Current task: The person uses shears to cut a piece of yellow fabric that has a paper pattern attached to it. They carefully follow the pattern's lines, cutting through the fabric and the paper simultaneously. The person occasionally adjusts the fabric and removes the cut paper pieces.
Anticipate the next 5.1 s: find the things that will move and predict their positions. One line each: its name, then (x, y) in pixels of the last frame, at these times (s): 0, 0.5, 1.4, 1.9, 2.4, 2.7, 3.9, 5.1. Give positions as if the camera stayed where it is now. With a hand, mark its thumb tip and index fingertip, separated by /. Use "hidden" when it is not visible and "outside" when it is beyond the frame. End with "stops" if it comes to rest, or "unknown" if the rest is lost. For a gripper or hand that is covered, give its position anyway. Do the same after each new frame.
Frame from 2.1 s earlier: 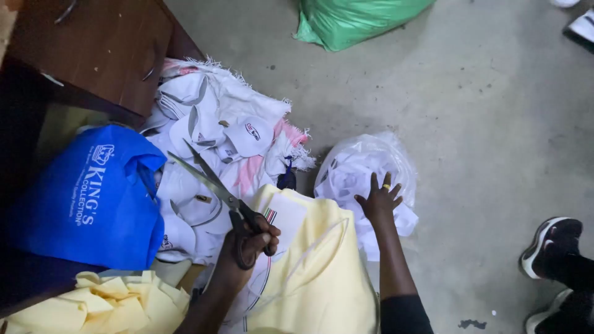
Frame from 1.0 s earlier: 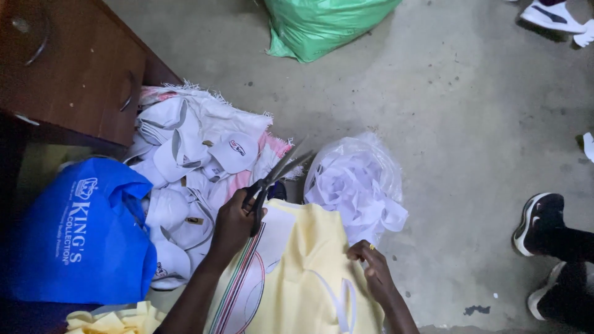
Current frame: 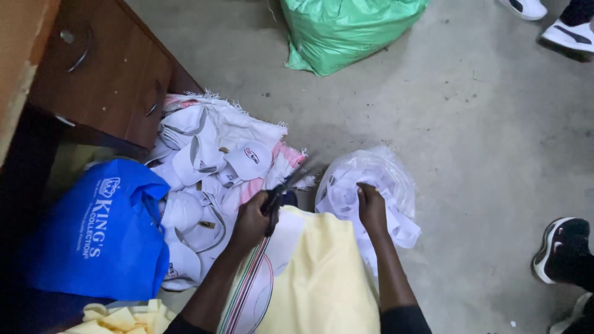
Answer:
black-handled shears: (280, 190) (139, 244) (221, 311) outside outside outside outside outside
yellow embroidered fabric piece: (302, 278) (278, 324) (293, 332) (290, 321) outside (274, 333) (270, 321) (263, 316)
left hand: (277, 214)/(274, 204) (197, 270)/(182, 271) outside outside outside outside outside outside
right hand: (360, 188)/(357, 183) outside outside (237, 323)/outside outside outside outside/(233, 323) outside

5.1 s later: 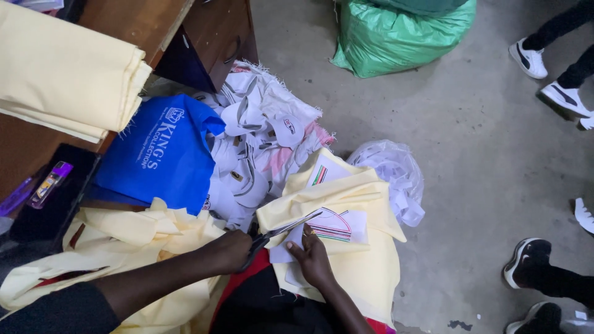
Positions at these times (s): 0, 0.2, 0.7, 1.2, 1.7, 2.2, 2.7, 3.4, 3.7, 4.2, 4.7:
black-handled shears: (268, 236) (273, 219) (277, 194) (329, 130) (278, 203) (268, 197) (290, 202) (291, 249) (292, 251) (291, 246) (294, 238)
yellow embroidered fabric piece: (329, 213) (329, 215) (332, 215) (358, 215) (342, 212) (338, 192) (362, 243) (351, 239) (346, 240) (341, 238) (341, 236)
white paper offcut: (290, 247) (298, 253) (362, 217) (350, 257) hidden hidden hidden hidden hidden hidden hidden
left hand: (253, 255)/(243, 256) (255, 238)/(244, 243) (281, 219)/(272, 212) (330, 160)/(318, 148) (284, 235)/(279, 217) (275, 231)/(271, 226) (288, 238)/(289, 241) (278, 286)/(271, 293) (297, 295)/(286, 284) (286, 278)/(283, 283) (280, 271)/(276, 275)
right hand: (287, 241)/(312, 249) (299, 248)/(296, 226) (362, 213)/(363, 214) (344, 257)/(344, 231) (324, 253)/(327, 255) (360, 200)/(353, 196) (326, 216)/(329, 226) (322, 216)/(320, 218) (323, 225)/(320, 216) (316, 231)/(312, 219) (310, 235)/(307, 224)

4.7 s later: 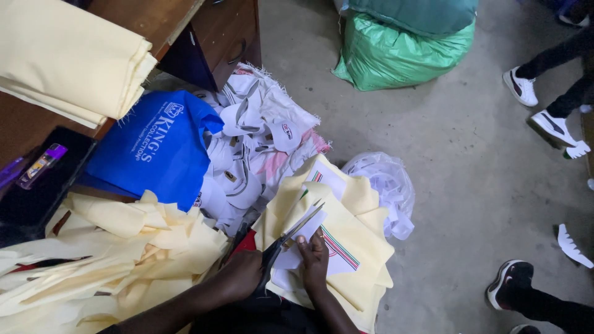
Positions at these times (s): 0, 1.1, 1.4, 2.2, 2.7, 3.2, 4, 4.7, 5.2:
black-handled shears: (283, 239) (299, 183) (209, 222) (295, 175) (290, 170) (307, 176) (332, 212) (318, 183) (356, 226)
yellow embroidered fabric piece: (331, 238) (333, 231) (283, 242) (96, 250) stops
yellow embroidered fabric piece: hidden hidden (328, 195) (328, 230) (327, 228) (331, 234) (329, 231) stops
white paper offcut: hidden (349, 260) (370, 274) hidden hidden (329, 265) (340, 269) hidden hidden
large torn white paper piece: hidden hidden hidden hidden hidden hidden (323, 244) (371, 256) (340, 264)
left hand: (267, 271)/(262, 276) (292, 200)/(286, 198) (190, 241)/(187, 234) (293, 197)/(285, 196) (271, 187)/(268, 177) (303, 202)/(300, 196) (306, 222)/(311, 211) (313, 213)/(308, 205) (345, 248)/(335, 252)
right hand: (300, 237)/(297, 226) (353, 256)/(364, 251) (370, 263)/(367, 265) (324, 233)/(332, 230) (312, 231)/(324, 230) (321, 227)/(328, 229) (339, 235)/(341, 238) (386, 264)/(392, 269) (348, 231)/(348, 237)

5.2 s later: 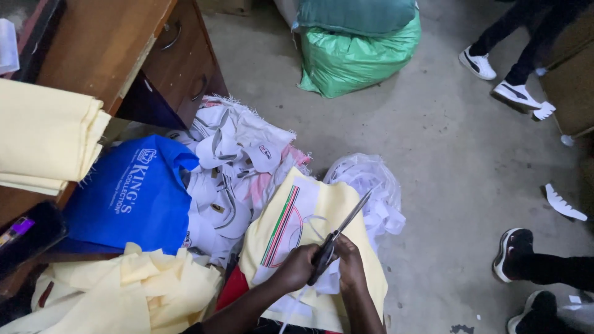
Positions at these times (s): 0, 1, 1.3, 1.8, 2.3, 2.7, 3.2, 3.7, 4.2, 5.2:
black-handled shears: (335, 235) (297, 161) (287, 155) (266, 145) (234, 215) (264, 226) (264, 278) (260, 286) (264, 281) (263, 277)
yellow embroidered fabric piece: (311, 241) (309, 231) (311, 229) (314, 244) (313, 233) (318, 240) (312, 238) (310, 237) (304, 236) (305, 239)
large torn white paper piece: (325, 276) (378, 176) (377, 174) (369, 178) stops
white paper offcut: hidden hidden hidden hidden hidden hidden (302, 230) (312, 227) (303, 246) (288, 275)
left hand: (329, 259)/(320, 265) (294, 183)/(290, 176) (294, 176)/(289, 168) (287, 169)/(278, 166) (248, 242)/(241, 237) (269, 255)/(264, 250) (262, 316)/(261, 323) (242, 328)/(243, 331) (254, 311)/(255, 306) (250, 307)/(241, 313)
right hand: (330, 241)/(332, 247) (383, 183)/(378, 189) (367, 191)/(384, 182) (278, 284)/(293, 275) (341, 219)/(338, 216) (262, 255)/(262, 258) (296, 240)/(300, 250) (305, 239)/(309, 255) (293, 261)/(292, 266) (276, 289)/(279, 281)

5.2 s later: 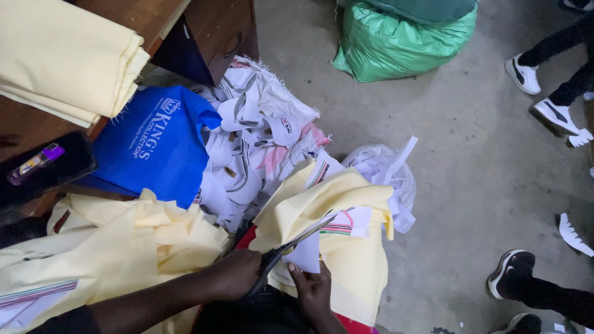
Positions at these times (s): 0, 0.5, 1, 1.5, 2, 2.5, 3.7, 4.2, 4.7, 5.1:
black-handled shears: (280, 250) (283, 232) (288, 222) (272, 218) (271, 216) (261, 208) (274, 268) (286, 193) (316, 186) (296, 252)
yellow embroidered fabric piece: (327, 221) (326, 217) (320, 210) (318, 231) (325, 247) (334, 219) (337, 222) (339, 221) (345, 231) (342, 223)
white paper offcut: (304, 252) (290, 258) hidden hidden hidden hidden hidden hidden (325, 276) (335, 256)
left hand: (265, 276)/(254, 280) (261, 259)/(254, 263) (273, 247)/(269, 257) (261, 253)/(263, 256) (266, 249)/(265, 254) (261, 241)/(259, 249) (255, 307)/(248, 311) (316, 221)/(296, 234) (327, 224)/(309, 221) (297, 283)/(292, 287)
right hand: (291, 264)/(293, 256) (283, 273)/(291, 243) (360, 205)/(366, 199) (343, 262)/(331, 260) (345, 300)/(312, 286) (397, 191)/(407, 219) (317, 202)/(325, 216) (329, 228)/(330, 243) (330, 230)/(327, 239) (347, 211)/(339, 215)

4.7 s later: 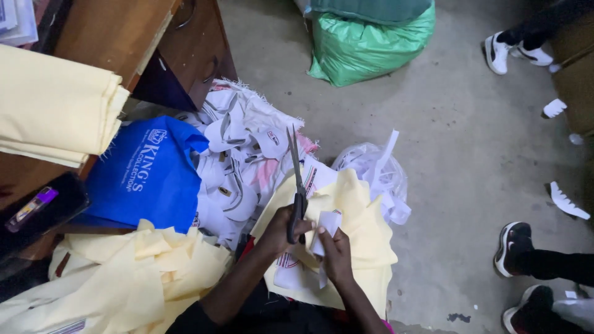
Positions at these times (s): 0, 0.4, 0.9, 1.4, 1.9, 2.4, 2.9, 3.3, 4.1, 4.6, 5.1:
black-handled shears: (301, 189) (290, 254) (287, 267) (290, 255) (292, 247) (312, 205) (229, 234) (269, 219) (281, 170) (271, 182) (279, 183)
yellow embroidered fabric piece: (334, 227) (330, 220) (329, 221) (325, 219) (322, 219) (324, 226) (317, 222) (321, 219) (148, 284) stops
white paper offcut: (322, 274) (329, 253) (335, 258) (324, 252) (312, 245) (361, 252) (364, 252) (375, 268) (333, 254) (338, 247) (331, 250)
left hand: (316, 223)/(299, 223) (294, 283)/(290, 288) (274, 306)/(273, 311) (277, 295)/(271, 294) (284, 281)/(280, 282) (312, 236)/(294, 203) (214, 252)/(214, 244) (263, 244)/(260, 236) (283, 202)/(274, 194) (278, 214)/(275, 209) (288, 213)/(277, 209)
right hand: (320, 229)/(319, 238) (333, 208)/(327, 213) (325, 212)/(330, 229) (315, 228)/(331, 248) (307, 237)/(304, 244) (366, 244)/(362, 244) (366, 227)/(354, 215) (363, 230)/(358, 235) (317, 225)/(329, 226) (325, 219)/(328, 220) (307, 231)/(315, 232)

